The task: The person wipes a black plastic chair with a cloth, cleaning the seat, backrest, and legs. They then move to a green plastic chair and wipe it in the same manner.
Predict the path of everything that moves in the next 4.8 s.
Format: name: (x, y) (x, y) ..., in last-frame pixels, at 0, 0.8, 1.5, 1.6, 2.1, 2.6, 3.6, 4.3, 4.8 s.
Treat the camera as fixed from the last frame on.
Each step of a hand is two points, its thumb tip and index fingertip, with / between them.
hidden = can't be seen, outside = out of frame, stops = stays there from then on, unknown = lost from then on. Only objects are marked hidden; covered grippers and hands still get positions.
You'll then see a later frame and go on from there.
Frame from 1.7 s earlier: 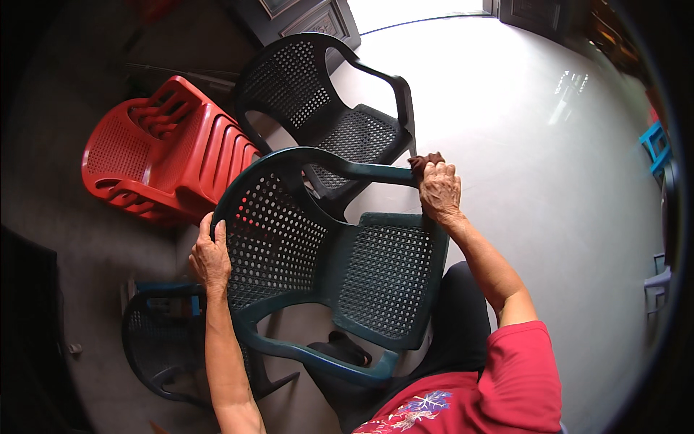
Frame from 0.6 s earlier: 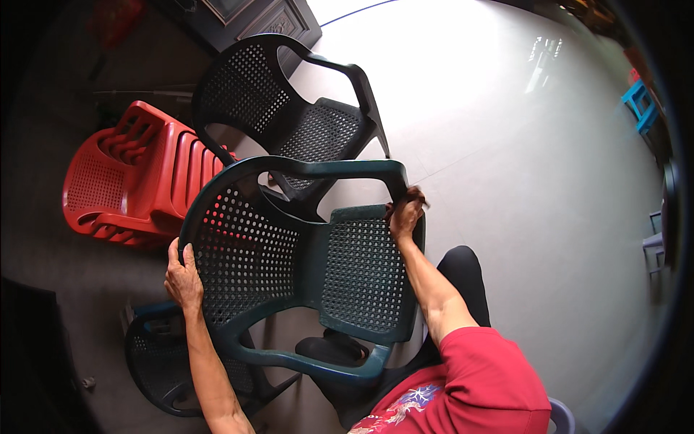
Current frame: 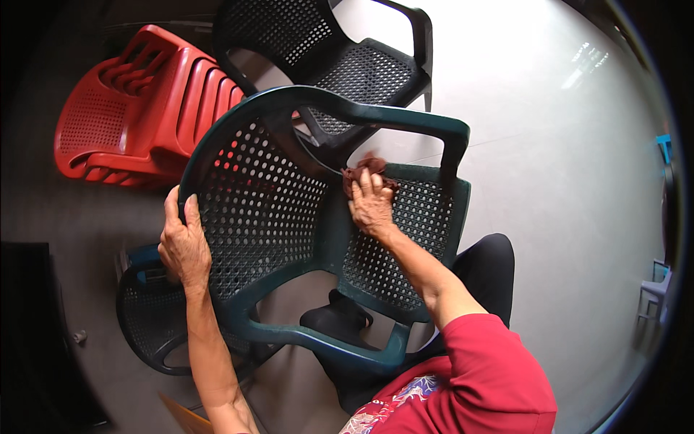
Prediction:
dark green plastic armchair: (329, 226) (339, 231) (321, 232) (324, 230) (322, 231) (326, 230) (315, 241) (327, 233) (327, 236)
brown cloth: (367, 174) (343, 223) (258, 217) (290, 203) (248, 248) (255, 164) (220, 207) (335, 217) (422, 242)
left hand: (190, 196)/(180, 188) (203, 195)/(196, 172) (189, 204)/(187, 182) (190, 203)/(187, 181) (189, 203)/(186, 179) (187, 206)/(189, 182) (171, 205)/(190, 182) (192, 211)/(184, 185) (196, 202)/(188, 177)
right hand: (353, 203)/(357, 180) (324, 239)/(333, 232) (248, 254)/(241, 236) (275, 230)/(274, 217) (250, 289)/(246, 279) (252, 183)/(238, 161) (216, 241)/(211, 211) (338, 238)/(329, 226) (429, 264)/(427, 252)

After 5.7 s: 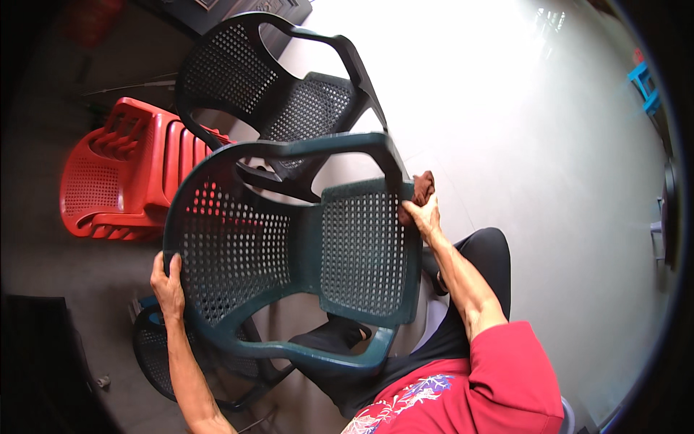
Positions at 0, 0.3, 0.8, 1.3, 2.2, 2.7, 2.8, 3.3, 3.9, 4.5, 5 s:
dark green plastic armchair: (304, 250) (297, 255) (296, 260) (293, 261) (359, 273) (364, 254) (362, 252) (362, 256) stops
brown cloth: (420, 192) (402, 195) (397, 194) (392, 196) (416, 220) (379, 173) (379, 167) (377, 178) (381, 255) (378, 173) (385, 204)
left hand: (175, 256)/(171, 251) (169, 301)/(166, 300) (174, 332)/(169, 332) (184, 345)/(178, 346) (368, 283)/(346, 292) (377, 292)/(357, 305) (378, 299)/(357, 312) (382, 297)/(362, 313) (382, 299)/(363, 314) (386, 307)/(363, 322) (388, 297)/(370, 315)
right hand: (405, 203)/(425, 194) (387, 208)/(405, 195) (382, 201)/(393, 188) (376, 205)/(383, 188) (407, 224)/(406, 220) (381, 181)/(380, 180) (383, 171)/(381, 169) (377, 196)/(375, 190) (385, 247)/(382, 242) (383, 163)/(383, 164) (387, 219)/(388, 204)

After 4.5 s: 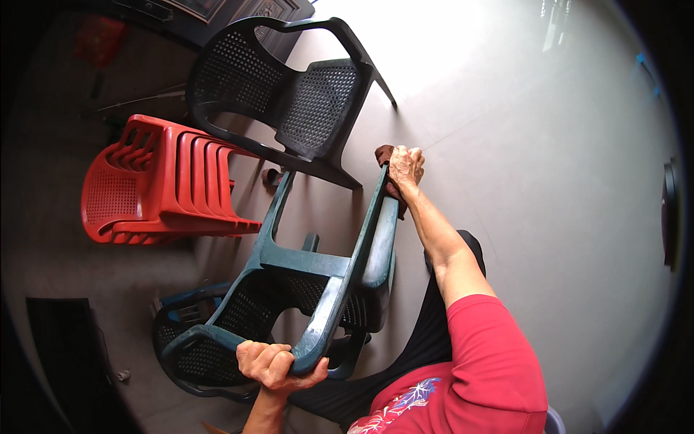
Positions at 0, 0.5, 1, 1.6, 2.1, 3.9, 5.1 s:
dark green plastic armchair: (298, 284) (288, 294) (274, 301) (304, 293) (290, 316) (253, 340) (252, 319)
brown cloth: (387, 165) (377, 209) (300, 363) (399, 223) (393, 279) (352, 349) (316, 162)
left hand: (325, 355)/(289, 366) (327, 344)/(293, 362) (339, 356)/(305, 353) (289, 381)/(241, 358) (267, 380)/(237, 391) (258, 376)/(241, 387) (282, 391)/(256, 405)
right hand: (391, 152)/(394, 154) (379, 228)/(383, 208) (319, 340)/(308, 328) (385, 213)/(393, 213) (396, 297)/(401, 291) (363, 361)/(352, 353) (293, 164)/(298, 163)

